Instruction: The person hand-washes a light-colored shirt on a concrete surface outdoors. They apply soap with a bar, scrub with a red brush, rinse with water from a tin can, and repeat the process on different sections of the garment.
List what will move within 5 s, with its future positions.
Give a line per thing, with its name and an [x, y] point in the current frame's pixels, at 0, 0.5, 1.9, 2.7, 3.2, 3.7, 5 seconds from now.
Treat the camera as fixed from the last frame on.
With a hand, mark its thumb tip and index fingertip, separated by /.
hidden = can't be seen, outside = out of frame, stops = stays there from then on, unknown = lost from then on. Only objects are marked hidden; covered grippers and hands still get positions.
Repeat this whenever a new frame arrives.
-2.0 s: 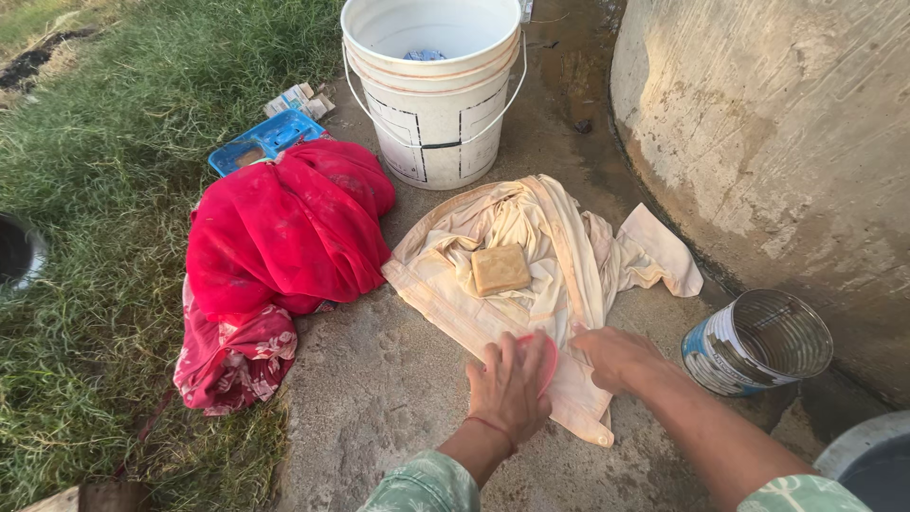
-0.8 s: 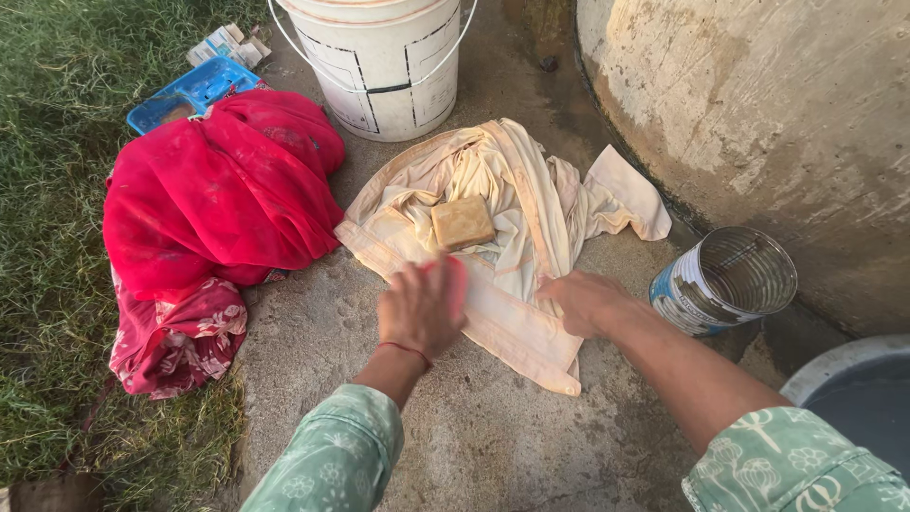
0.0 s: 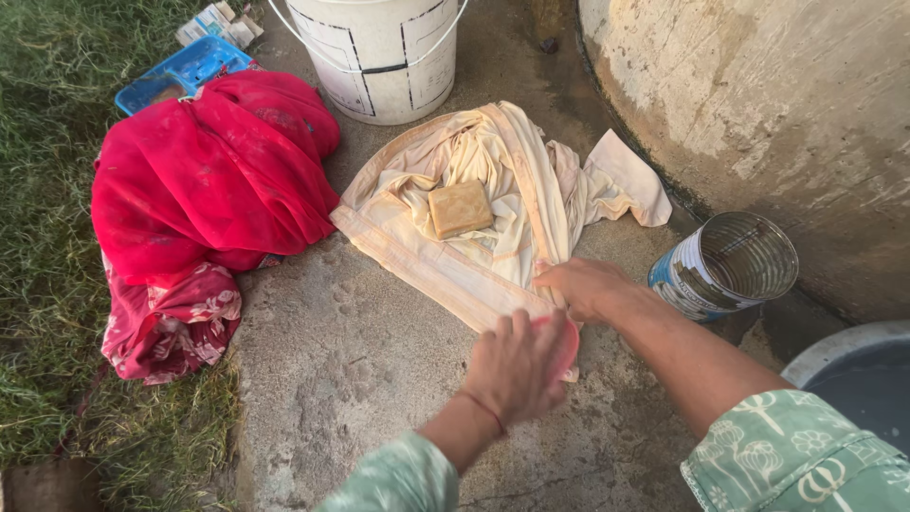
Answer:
red scrub brush with white bristles: [556, 346] [548, 324] [399, 251] [371, 220] [421, 263] [365, 209] [397, 228]
left hand: [548, 388]/[543, 315] [551, 360]/[541, 292] [406, 268]/[389, 220] [392, 251]/[368, 204] [412, 273]/[413, 230] [378, 235]/[356, 183] [398, 246]/[382, 211]
right hand: [578, 313]/[539, 290] [568, 290]/[537, 254] [512, 314]/[520, 277] [510, 313]/[438, 251] [518, 308]/[489, 224] [513, 317]/[426, 225] [515, 309]/[449, 204]

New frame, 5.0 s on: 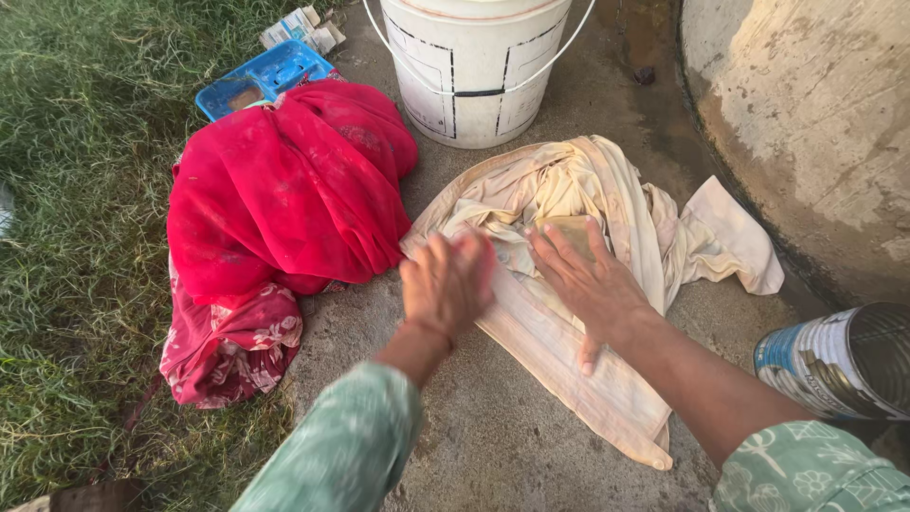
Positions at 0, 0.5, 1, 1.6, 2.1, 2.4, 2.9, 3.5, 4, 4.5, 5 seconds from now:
red scrub brush with white bristles: [476, 266] [476, 301] [425, 266] [457, 270] [554, 361] [489, 278] [529, 310] [574, 364] [575, 345] [646, 399] [626, 376]
left hand: [475, 285]/[463, 245] [474, 305]/[469, 259] [442, 290]/[433, 257] [477, 304]/[463, 258] [535, 376]/[552, 332] [500, 304]/[478, 259] [531, 337]/[522, 281] [565, 389]/[572, 336] [583, 374]/[581, 317] [628, 416]/[644, 377] [617, 414]/[639, 356]
right hand: [600, 375]/[538, 248] [609, 367]/[503, 272] [607, 369]/[510, 274] [602, 371]/[506, 274] [580, 305]/[529, 231] [594, 371]/[561, 238] [595, 373]/[572, 243] [657, 355]/[617, 326] [637, 350]/[621, 324] [616, 303]/[630, 303] [613, 302]/[629, 307]

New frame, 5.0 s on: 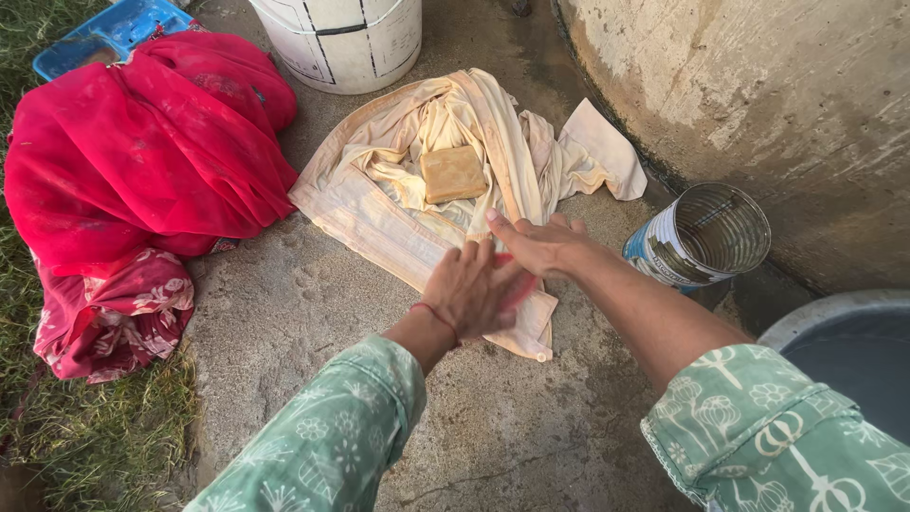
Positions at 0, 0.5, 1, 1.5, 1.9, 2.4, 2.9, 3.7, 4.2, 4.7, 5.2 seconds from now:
red scrub brush with white bristles: [513, 283] [486, 273] [485, 295] [518, 314] [537, 366] [465, 295] [512, 315] [509, 283] [501, 286] [438, 246] [403, 205]
left hand: [509, 318]/[523, 264] [484, 308]/[499, 266] [475, 317]/[475, 271] [519, 343]/[518, 291] [517, 395]/[540, 343] [473, 329]/[457, 274] [501, 325]/[498, 269] [521, 306]/[504, 258] [491, 294]/[488, 244] [438, 273]/[430, 221] [405, 230]/[401, 182]
right hand: [491, 217]/[517, 224] [506, 246]/[507, 245] [542, 301]/[540, 286] [549, 286]/[544, 289] [538, 302]/[548, 282] [547, 299]/[551, 276] [544, 297]/[547, 276] [562, 278]/[559, 260] [534, 249]/[540, 227] [518, 296]/[534, 257] [530, 297]/[536, 268]

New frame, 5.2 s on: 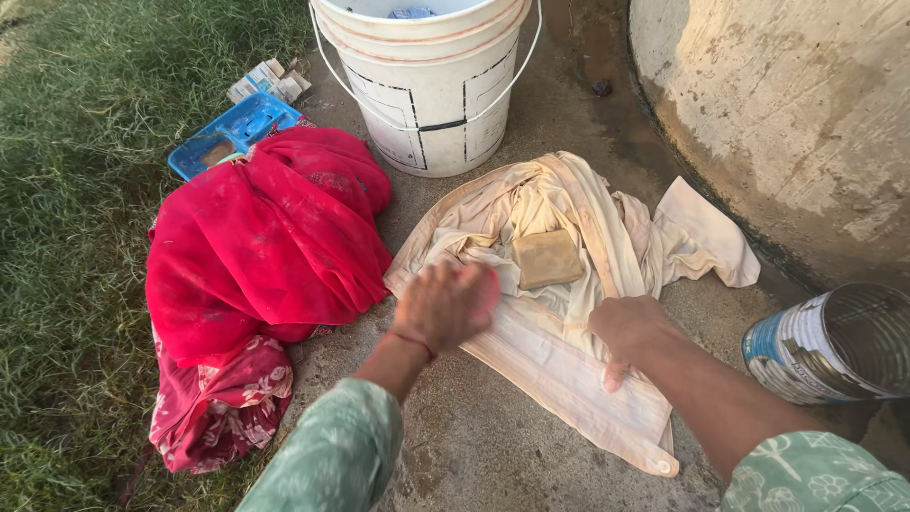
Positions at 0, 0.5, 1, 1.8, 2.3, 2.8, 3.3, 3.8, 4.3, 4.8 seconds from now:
red scrub brush with white bristles: [481, 292] [462, 275] [399, 294] [569, 419] [597, 431] [613, 443] [631, 427] [662, 430] [620, 424] [513, 361]
left hand: [483, 318]/[479, 269] [473, 277]/[456, 265] [428, 300]/[405, 269] [544, 436]/[561, 376] [569, 452]/[590, 379] [582, 455]/[600, 388] [596, 433]/[622, 378] [622, 438]/[638, 386] [571, 408]/[576, 347] [499, 365]/[487, 315]
right hand: [621, 395]/[623, 360] [619, 392]/[624, 366] [611, 393]/[622, 362] [605, 392]/[616, 360] [609, 382]/[616, 355] [628, 356]/[624, 352] [630, 378]/[645, 355] [651, 341]/[660, 343] [645, 369]/[645, 366] [612, 394]/[600, 365]

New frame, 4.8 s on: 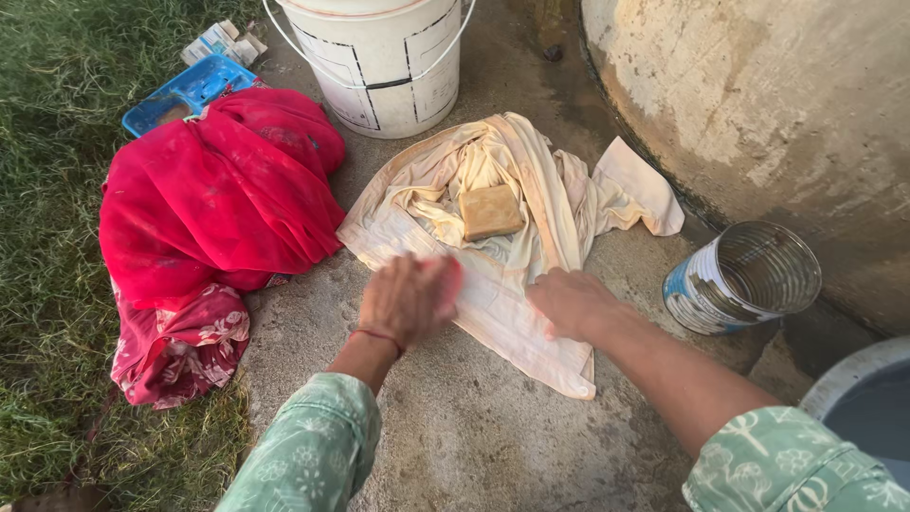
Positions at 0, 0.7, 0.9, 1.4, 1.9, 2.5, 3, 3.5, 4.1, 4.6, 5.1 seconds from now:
cream collared shirt: [503, 242] [507, 241] [509, 242] [506, 242] [514, 234] [521, 230] [509, 230] [507, 230] [508, 233] [505, 217] [494, 194]
red scrub brush with white bristles: [445, 283] [347, 206] [450, 267] [311, 203] [339, 276] stops
tan soap bar: [491, 212] [491, 212] [491, 212] [491, 212] [493, 208] [498, 219] [467, 236] [353, 216] [187, 185] [179, 173] [179, 173]
left hand: [452, 308]/[441, 263] [378, 232]/[347, 197] [459, 298]/[457, 251] [336, 233]/[325, 179] [481, 239]/[490, 203] [500, 269]/[512, 211] [486, 266]/[501, 234] [318, 155]/[321, 147] [303, 202]/[304, 175] [434, 247]/[438, 244] [386, 207]/[408, 215]
right hand: [557, 334]/[548, 309] [563, 341]/[553, 317] [563, 341]/[548, 312] [561, 338]/[550, 306] [549, 339]/[536, 313] [553, 345]/[545, 313] [557, 324]/[533, 302] [542, 310]/[540, 311] [560, 314]/[547, 304] [523, 280]/[530, 272] [543, 235]/[539, 227]

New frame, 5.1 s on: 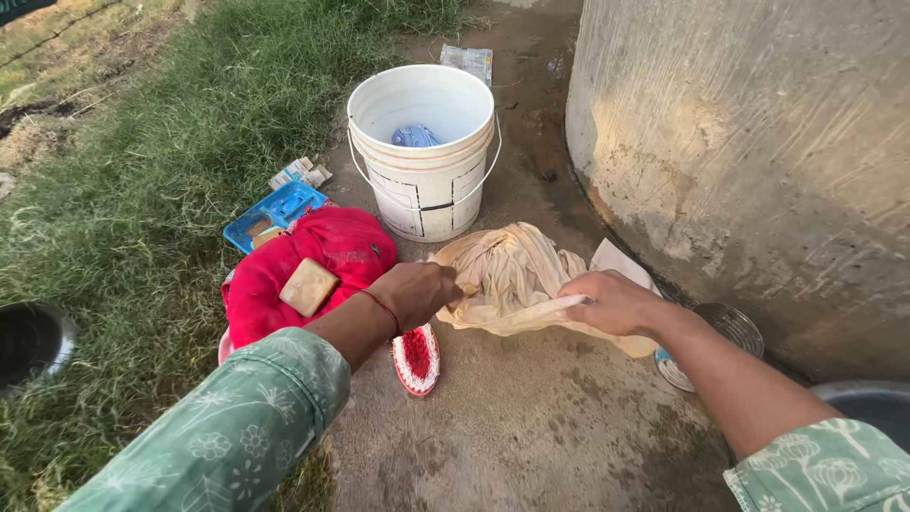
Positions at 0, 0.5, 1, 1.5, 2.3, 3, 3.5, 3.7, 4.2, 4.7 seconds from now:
cream collared shirt: [523, 284] [532, 285] [520, 282] [489, 266] [487, 270] [530, 183] [577, 117] [610, 106] [587, 205] [559, 204]
left hand: [441, 296]/[458, 301] [504, 306]/[505, 307] [481, 258]/[449, 282] [425, 249]/[431, 265] [432, 301]/[419, 289] [423, 104]/[435, 92] outside outside outside outside
right hand: [563, 315]/[559, 309] [537, 307]/[504, 255] [501, 260]/[503, 253] [534, 205]/[532, 196] [524, 204]/[521, 205] [646, 65]/[636, 39] outside outside outside outside

